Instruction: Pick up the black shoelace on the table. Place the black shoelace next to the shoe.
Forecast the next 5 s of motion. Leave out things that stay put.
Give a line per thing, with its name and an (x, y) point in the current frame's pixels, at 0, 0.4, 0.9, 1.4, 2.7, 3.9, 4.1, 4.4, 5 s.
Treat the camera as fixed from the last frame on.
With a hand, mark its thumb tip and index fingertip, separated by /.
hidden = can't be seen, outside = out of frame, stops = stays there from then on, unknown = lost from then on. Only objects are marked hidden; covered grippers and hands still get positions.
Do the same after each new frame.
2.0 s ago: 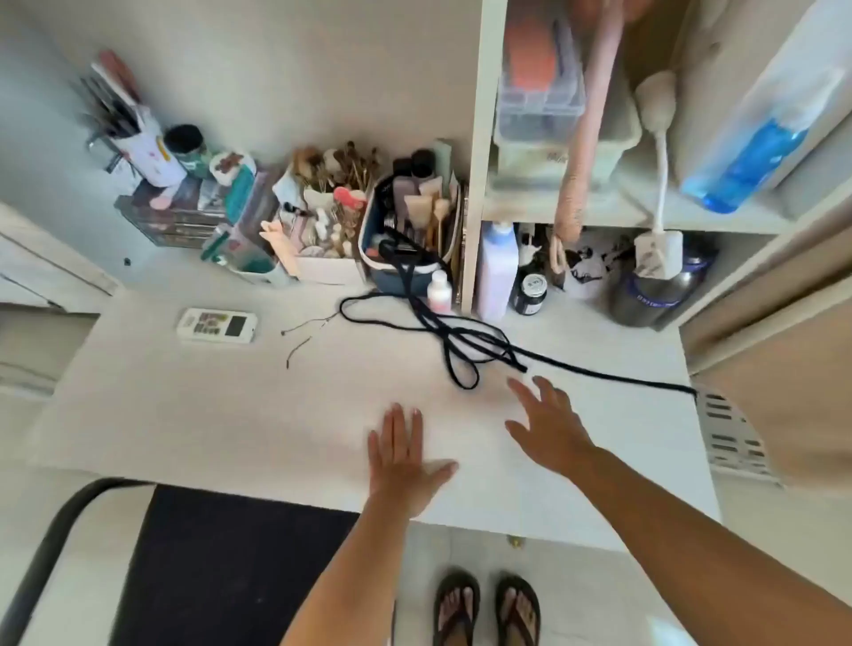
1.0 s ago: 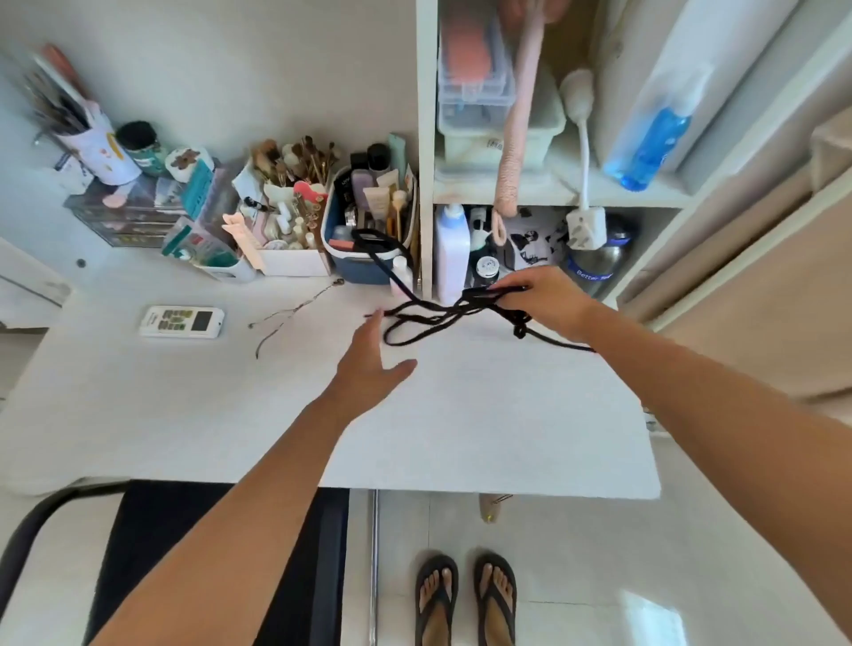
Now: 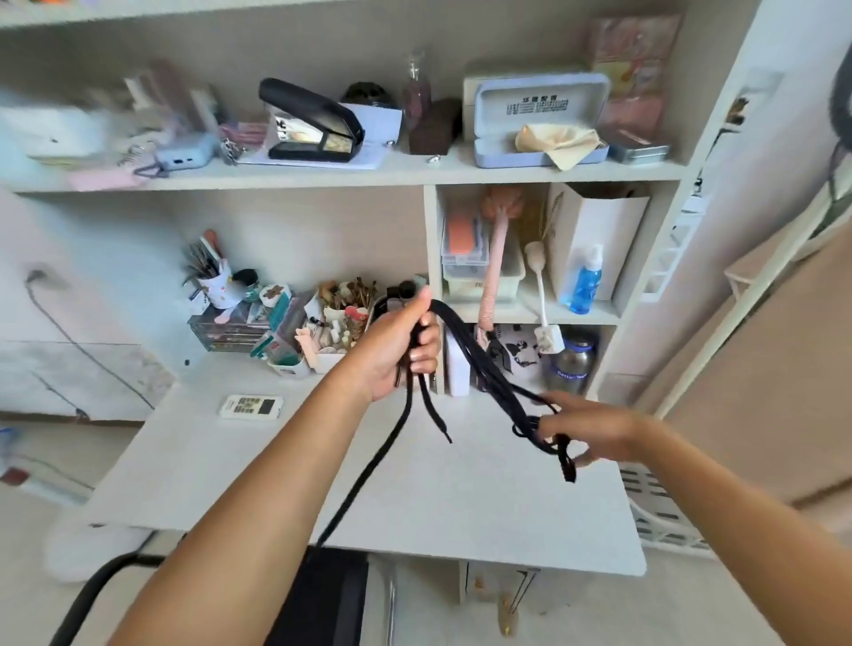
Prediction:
black shoelace: (473, 360) (406, 392) (487, 433) outside hidden outside outside outside outside
left hand: (434, 286)/(428, 323) (399, 293)/(420, 325) (303, 455)/(317, 467) outside unknown
right hand: (530, 431)/(523, 404) (384, 427)/(391, 443) (449, 365)/(466, 392) outside unknown

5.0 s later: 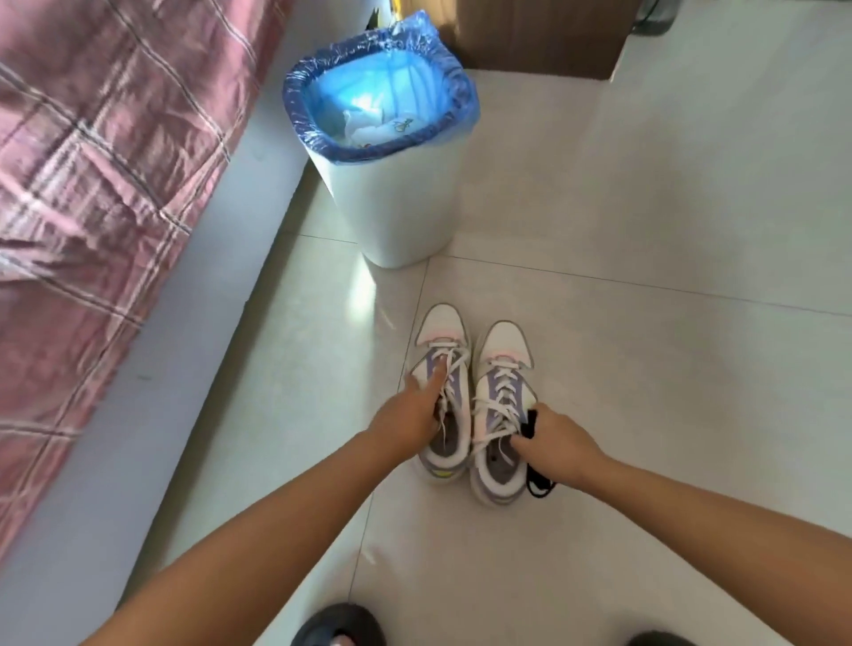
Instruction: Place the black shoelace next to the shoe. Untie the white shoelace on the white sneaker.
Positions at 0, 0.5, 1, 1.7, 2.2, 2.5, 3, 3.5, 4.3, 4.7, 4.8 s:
black shoelace: (535, 459) (608, 441) (648, 399) stops
white and purple sneaker: (443, 389) (478, 407) (483, 410) (478, 414) (482, 414) (482, 415) (480, 420) (484, 417) stops
white and purple sneaker: (502, 410) (547, 401) (554, 404) stops
white shoelace: (445, 365) (485, 398) (491, 397) (483, 395) (487, 397) (486, 396) (476, 388) (490, 381) (481, 360) (489, 375) (490, 377)
left hand: (430, 409)/(445, 352) (477, 435)/(457, 372) (488, 444)/(466, 421) (452, 417)/(453, 413) (491, 447)/(466, 427) (484, 436)/(471, 424) (410, 350)/(424, 347) (484, 409)/(473, 409) (434, 255)/(443, 257) (483, 422)/(483, 391) (481, 414)/(480, 389)
right hand: (508, 435)/(525, 423) (572, 403)/(586, 392) (527, 420)/(518, 409) (500, 436)/(497, 424) (493, 446)/(483, 417) (490, 430)/(483, 411) (481, 398)/(485, 407) (550, 296)/(546, 298) (481, 422)/(494, 379) (487, 427)/(489, 386) (491, 419)/(493, 382)

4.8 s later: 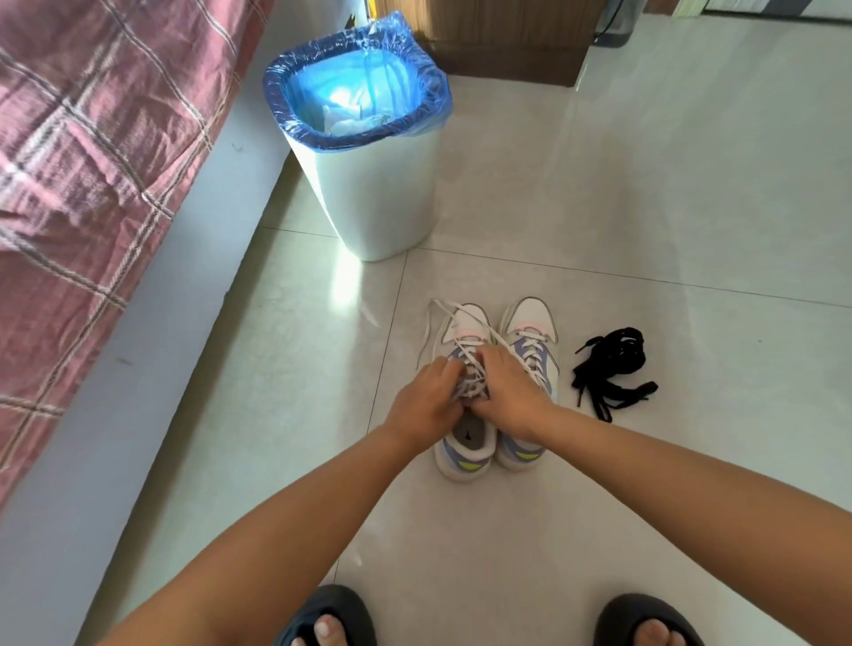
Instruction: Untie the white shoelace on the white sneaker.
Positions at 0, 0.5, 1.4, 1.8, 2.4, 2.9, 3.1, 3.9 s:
white and purple sneaker: (466, 393) (457, 399) (457, 390) (454, 388) (431, 404) stops
white shoelace: (469, 360) (456, 362) (457, 364) (456, 366) (429, 380) (425, 380) (419, 384) (425, 379)
left hand: (460, 394)/(459, 370) (444, 399)/(451, 400) (393, 367)/(368, 339) (439, 389)/(422, 344) (424, 417)/(410, 402) (389, 398)/(384, 387) (376, 380)/(357, 380) (407, 399)/(387, 399)
right hand: (470, 399)/(472, 363) (481, 398)/(467, 383) (462, 377)/(475, 354) (469, 384)/(481, 333) (444, 406)/(452, 384) (453, 407)/(463, 410) (453, 404)/(460, 406) (450, 388)/(453, 393)

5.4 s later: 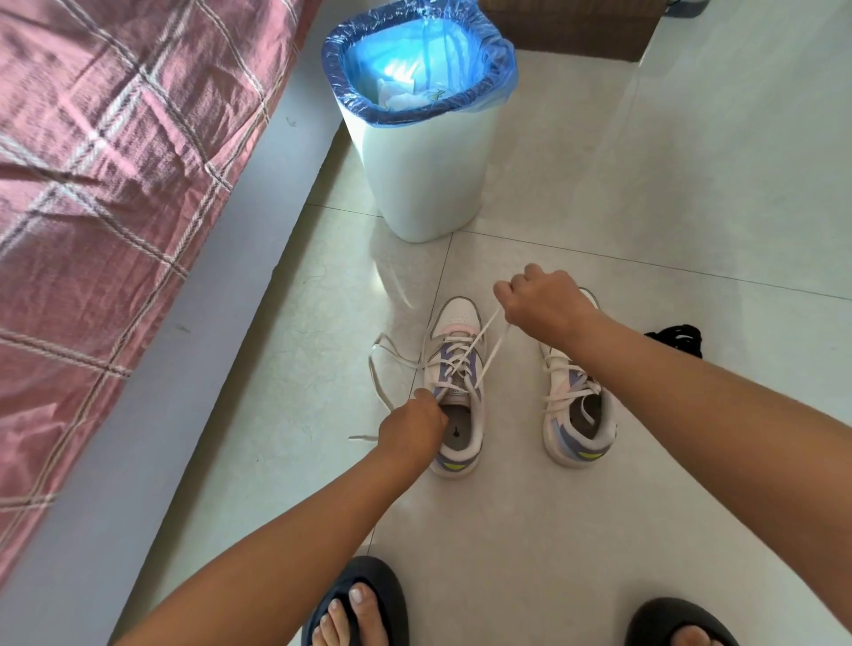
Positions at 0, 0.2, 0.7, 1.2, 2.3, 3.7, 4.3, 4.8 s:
white shoelace: (462, 357) (466, 355) (463, 358) (457, 359) (462, 361) (456, 351) (440, 351) (443, 352)
left hand: (430, 402)/(420, 403) (429, 401)/(422, 402) (439, 413)/(435, 416) (453, 386)/(439, 375) (448, 368)/(440, 368) (384, 368)/(380, 380) (411, 352)/(401, 367) (359, 378)/(360, 371)
right hand: (538, 313)/(537, 297) (543, 284)/(551, 278) (607, 221)/(604, 215) (460, 397)/(472, 338) (479, 366)/(495, 380) (537, 334)/(545, 341) (487, 352)/(494, 373) (532, 338)/(531, 333)

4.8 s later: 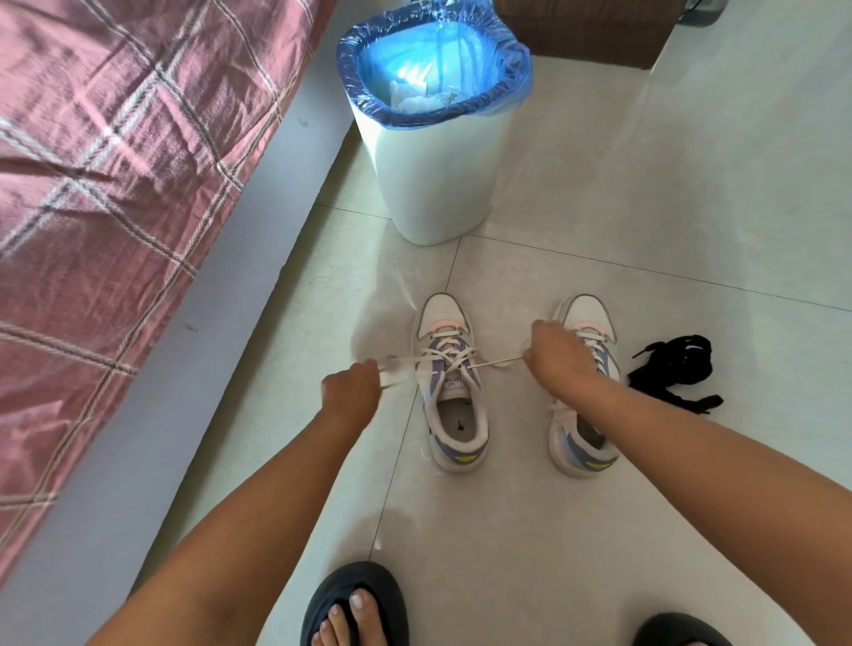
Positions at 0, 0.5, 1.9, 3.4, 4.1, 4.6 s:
white and purple sneaker: (450, 382) (450, 382) (476, 382) stops
white shoelace: (450, 357) (445, 351) (475, 356) (484, 352) (472, 349) (497, 350)
left hand: (364, 381)/(365, 374) (349, 373)/(341, 384) (436, 378)/(442, 351) (401, 354)/(387, 290) (406, 381)/(356, 314) (408, 345)/(386, 362)
right hand: (540, 345)/(539, 340) (536, 315)/(543, 299) (509, 373)/(501, 356) (517, 341)/(553, 281) (502, 341)/(542, 311) (530, 292)/(519, 300)

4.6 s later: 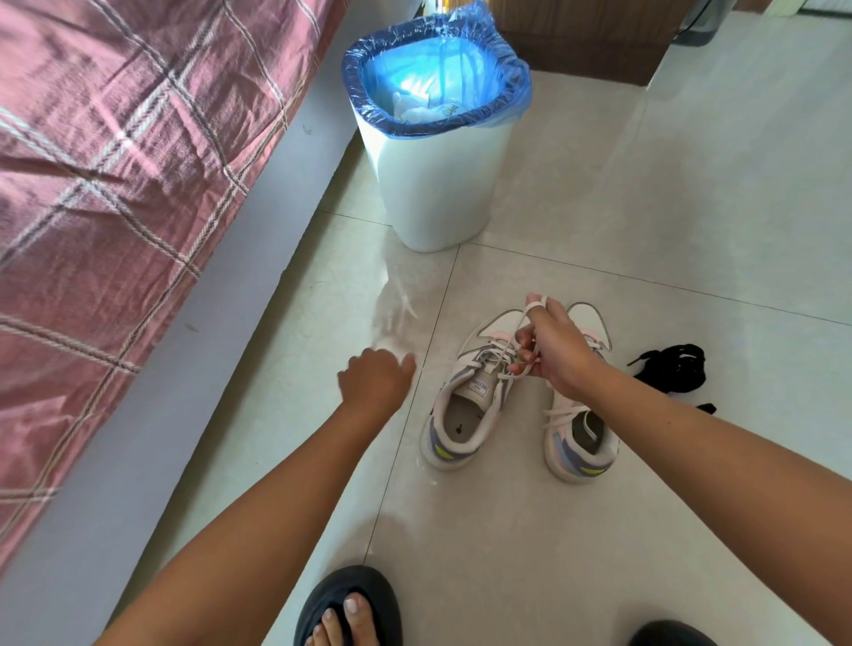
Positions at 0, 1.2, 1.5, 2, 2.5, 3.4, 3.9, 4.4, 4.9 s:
white and purple sneaker: (474, 389) (467, 386) (476, 394) (497, 389) (489, 381) (443, 388) (442, 383) (446, 385) (450, 385)
white shoelace: (494, 356) (466, 347) (460, 355) (474, 353) (478, 342) (460, 351) (461, 345) (439, 344) (438, 340)
left hand: (407, 350)/(384, 366) (450, 343)/(442, 349) (422, 344)/(417, 329) (292, 383)/(293, 369) (483, 371)/(457, 361) (406, 396)/(401, 381) (403, 398)/(400, 387) (438, 393)/(417, 414) (433, 363)/(419, 352)
right hand: (527, 298)/(516, 307) (473, 374)/(482, 354) (495, 375)/(503, 358) (522, 370)/(526, 353) (494, 347)/(506, 352) (576, 302)/(588, 293) (615, 261)/(619, 259) (522, 274)/(527, 243) (453, 349)/(461, 323)

